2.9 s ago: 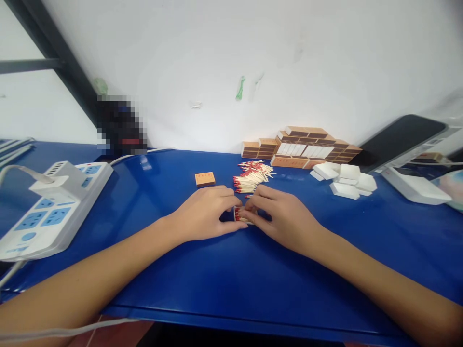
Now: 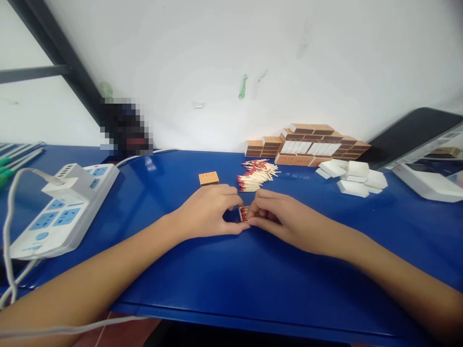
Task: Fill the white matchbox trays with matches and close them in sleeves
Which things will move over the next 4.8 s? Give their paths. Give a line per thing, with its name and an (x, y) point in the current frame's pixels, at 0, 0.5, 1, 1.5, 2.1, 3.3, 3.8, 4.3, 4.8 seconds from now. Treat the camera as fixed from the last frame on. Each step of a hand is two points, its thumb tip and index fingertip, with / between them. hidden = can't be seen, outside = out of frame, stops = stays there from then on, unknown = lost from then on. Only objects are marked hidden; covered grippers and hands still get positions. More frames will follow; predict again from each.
white matchbox tray: (247, 215) (246, 216) (252, 215) (251, 216) (248, 212) (247, 212) (253, 203) (258, 198) (260, 197)
orange-brown matchbox sleeve: (209, 179) (209, 179) (209, 179) (209, 179) (209, 179) (209, 179) (215, 183) (233, 194) (237, 195)
left hand: (249, 224)/(240, 212) (249, 225)/(238, 214) (248, 226)/(239, 213) (247, 226)/(238, 215) (245, 220)/(237, 210) (245, 220)/(237, 200) (222, 190)/(215, 179) (238, 209)/(238, 189) (240, 209)/(242, 188)
right hand: (250, 219)/(255, 225) (250, 220)/(256, 225) (256, 200)/(256, 202) (253, 193)/(256, 196) (255, 205)/(255, 208) (260, 192)/(260, 194) (262, 212)/(260, 201) (266, 207)/(261, 194) (268, 205)/(263, 193)

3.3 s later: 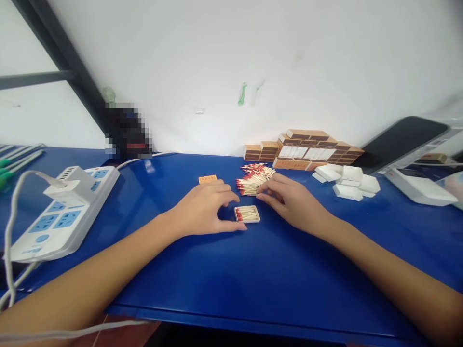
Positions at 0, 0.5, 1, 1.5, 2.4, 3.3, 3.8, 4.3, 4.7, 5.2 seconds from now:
white matchbox tray: (247, 215) (253, 206) (257, 201) (259, 200) hidden hidden hidden hidden hidden hidden
orange-brown matchbox sleeve: (208, 180) (215, 186) (232, 197) (236, 198) (248, 184) (253, 142) stops
white matchbox tray: (352, 174) (352, 174) (352, 174) (352, 174) (352, 174) (352, 174) (352, 174) (352, 174) (354, 174) (335, 154)
left hand: (244, 223)/(236, 203) (222, 192)/(215, 181) (237, 211)/(237, 192) (239, 211)/(242, 192) (248, 200)/(242, 178) (253, 145)/(250, 140) (222, 167)/(227, 163) (219, 168)/(222, 165) (221, 169)/(223, 169) (248, 190)/(240, 176)
right hand: (259, 195)/(259, 197) (261, 215)/(259, 204) (265, 210)/(260, 197) (267, 208)/(262, 196) (255, 220)/(257, 172) (325, 163)/(320, 166) (355, 135)/(351, 143) unknown

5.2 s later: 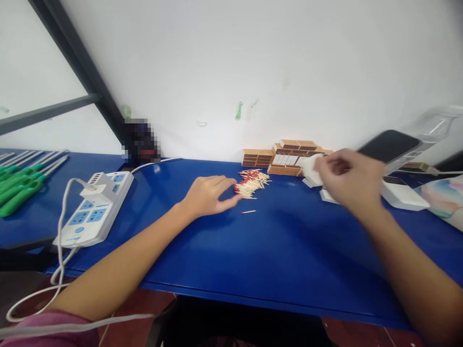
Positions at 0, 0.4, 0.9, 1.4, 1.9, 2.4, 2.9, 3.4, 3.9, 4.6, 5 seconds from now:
white matchbox tray: (313, 167) (253, 204) (231, 183) (240, 205) (245, 213) (246, 211) stops
red-tipped wooden match: (249, 212) (249, 212) (249, 212) (254, 199) (249, 205) (245, 212) hidden hidden hidden hidden hidden
left hand: (240, 196)/(235, 183) (257, 217)/(250, 192) (232, 191)/(227, 184) (240, 212)/(236, 204) (243, 222)/(238, 213) (244, 221)/(238, 211) (244, 216)/(237, 208) (247, 218)/(240, 209) (246, 218)/(239, 209) (244, 219)/(237, 210) (244, 217)/(234, 209)
right hand: (321, 162)/(323, 168) (264, 200)/(275, 212) (260, 209)/(261, 209) (261, 200)/(261, 204) (253, 199)/(249, 198) (252, 198)/(253, 199) (261, 197)/(262, 200) (256, 210)/(256, 209) (256, 209)/(256, 213) (255, 198)/(257, 201) (255, 205)/(258, 207)

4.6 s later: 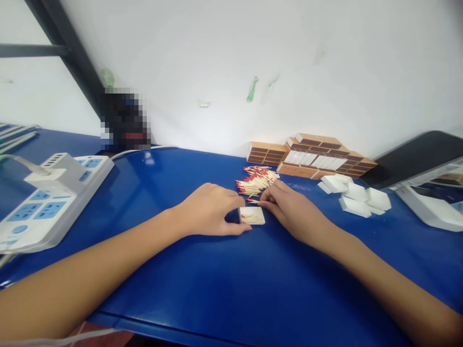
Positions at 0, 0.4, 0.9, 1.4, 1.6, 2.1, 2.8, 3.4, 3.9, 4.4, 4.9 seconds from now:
right hand: (262, 201)/(264, 205) (264, 210)/(266, 214) (266, 216)/(267, 220) (264, 216)/(267, 219) (264, 215)/(269, 219) (252, 226)/(254, 229) (259, 220)/(259, 224) (265, 200)/(260, 202) (273, 202)/(272, 205) (273, 207)/(276, 213) (259, 203)/(259, 204)

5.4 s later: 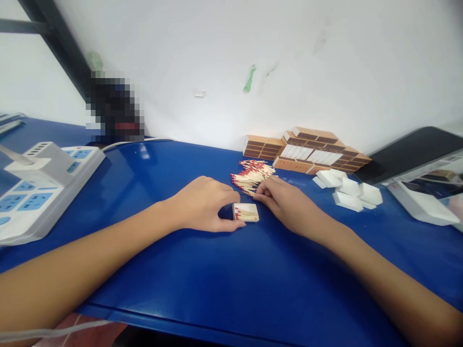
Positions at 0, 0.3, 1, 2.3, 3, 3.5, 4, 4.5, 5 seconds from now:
right hand: (257, 194)/(262, 200) (260, 200)/(263, 205) (261, 193)/(263, 199) (260, 201)/(260, 205) (250, 196)/(247, 197) (260, 193)/(262, 198) (258, 204)/(258, 205) (253, 200)/(258, 207) (256, 194)/(255, 194)

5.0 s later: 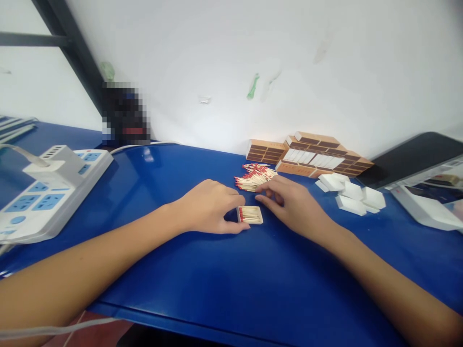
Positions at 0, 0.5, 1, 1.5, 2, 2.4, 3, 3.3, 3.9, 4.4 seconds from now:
right hand: (260, 196)/(259, 196) (263, 197)/(265, 202) (253, 193)/(251, 194) (256, 197)/(259, 200) (256, 206)/(257, 210) (256, 210)/(258, 213) (252, 195)/(243, 190) (253, 197)/(256, 200) (258, 211)/(260, 213) (257, 213)/(259, 216)

